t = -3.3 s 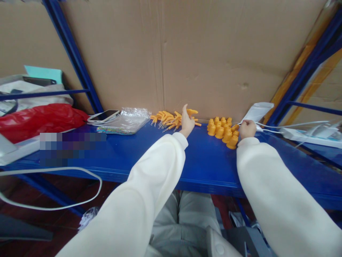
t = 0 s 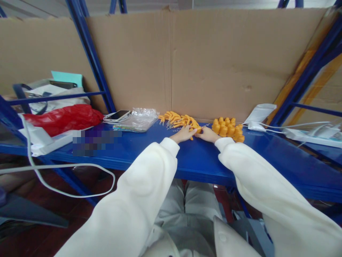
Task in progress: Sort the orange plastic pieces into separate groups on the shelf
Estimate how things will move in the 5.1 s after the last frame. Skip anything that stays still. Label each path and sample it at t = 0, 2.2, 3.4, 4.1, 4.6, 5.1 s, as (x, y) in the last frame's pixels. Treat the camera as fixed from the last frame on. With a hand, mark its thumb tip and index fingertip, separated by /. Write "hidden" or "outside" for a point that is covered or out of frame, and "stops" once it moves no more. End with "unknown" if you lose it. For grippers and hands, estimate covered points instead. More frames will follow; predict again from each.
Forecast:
left hand: (196, 131)/(194, 130) (185, 130)/(188, 128) stops
right hand: (195, 134)/(194, 134) (200, 133)/(196, 126) (199, 128)/(203, 134) (201, 134)/(203, 127) (201, 121)/(204, 133) (201, 122)/(205, 136)

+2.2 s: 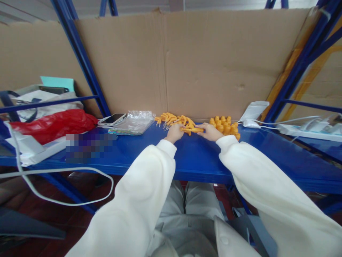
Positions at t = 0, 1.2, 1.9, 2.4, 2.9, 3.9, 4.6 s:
right hand: (197, 133)/(192, 126) (195, 128)/(200, 134) (198, 133)/(199, 127) (197, 121)/(201, 133) (197, 122)/(201, 135) (198, 122)/(198, 129) (196, 127)/(199, 128)

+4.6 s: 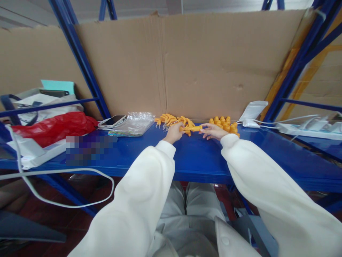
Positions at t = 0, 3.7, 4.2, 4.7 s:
orange plastic antler piece: (188, 128) (199, 128) stops
orange plastic cone base: (199, 128) (205, 133) stops
left hand: (184, 132)/(185, 129) (191, 137)/(193, 133) (194, 123)/(191, 117) (182, 128)/(185, 122)
right hand: (196, 127)/(199, 128) (200, 133)/(201, 130) (214, 123)/(210, 122) (213, 127)/(212, 125)

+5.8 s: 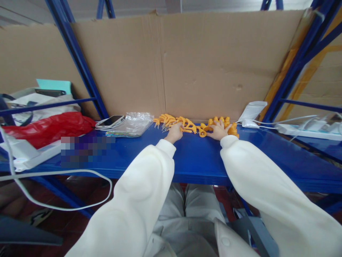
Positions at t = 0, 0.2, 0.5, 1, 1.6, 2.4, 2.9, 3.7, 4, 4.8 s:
orange plastic cone base: (208, 128) (207, 129) (207, 128) (207, 130) (207, 128) (203, 128) (200, 127) stops
right hand: (205, 132)/(207, 126) (204, 131)/(206, 125) (204, 129)/(207, 127) (206, 130)/(202, 127) (208, 127)/(204, 125) (203, 127)/(198, 124) (203, 126)/(197, 122) (198, 124)/(198, 126) (199, 120)/(200, 126) (197, 123)/(200, 127)

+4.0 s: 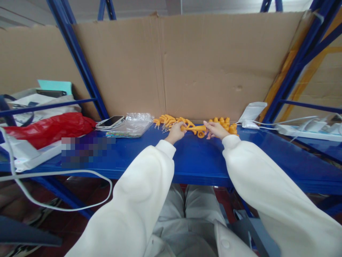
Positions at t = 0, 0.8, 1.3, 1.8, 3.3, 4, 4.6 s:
orange plastic antler piece: (187, 128) (187, 129) (187, 128) (187, 128) (184, 124) (195, 127) (195, 127)
orange plastic cone base: (201, 128) (200, 129) (201, 128) (200, 128) (195, 126) (199, 136) (198, 135)
left hand: (185, 131)/(186, 128) (185, 131)/(185, 128) (184, 131)/(185, 128) (185, 131)/(186, 128) (179, 128)/(182, 124) (194, 128)/(200, 125) (189, 132)/(192, 131)
right hand: (200, 121)/(200, 127) (197, 124)/(200, 127) (196, 130)/(199, 128) (199, 121)/(202, 132) (199, 129)/(198, 130) (202, 133)/(198, 131) (197, 138)/(193, 132)

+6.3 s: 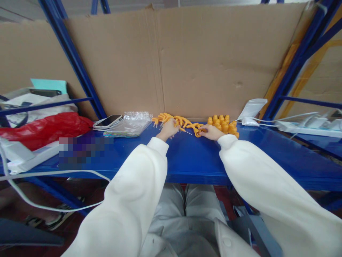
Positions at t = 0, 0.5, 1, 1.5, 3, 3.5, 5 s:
orange plastic antler piece: (179, 127) (179, 132) (176, 127) (178, 125) (185, 126) stops
orange plastic cone base: hidden hidden (218, 127) (212, 129) (201, 126) stops
left hand: (178, 126)/(177, 123) (173, 134)/(178, 133) (172, 131)/(176, 124) (178, 127)/(181, 123) (180, 128)/(184, 124) (183, 130)/(184, 125) (183, 130)/(184, 125)
right hand: (199, 133)/(195, 131) (199, 133)/(195, 131) (217, 125)/(213, 123) (209, 133)/(207, 127) (200, 129)/(196, 123) (200, 126)/(200, 123) (198, 120)/(199, 125)

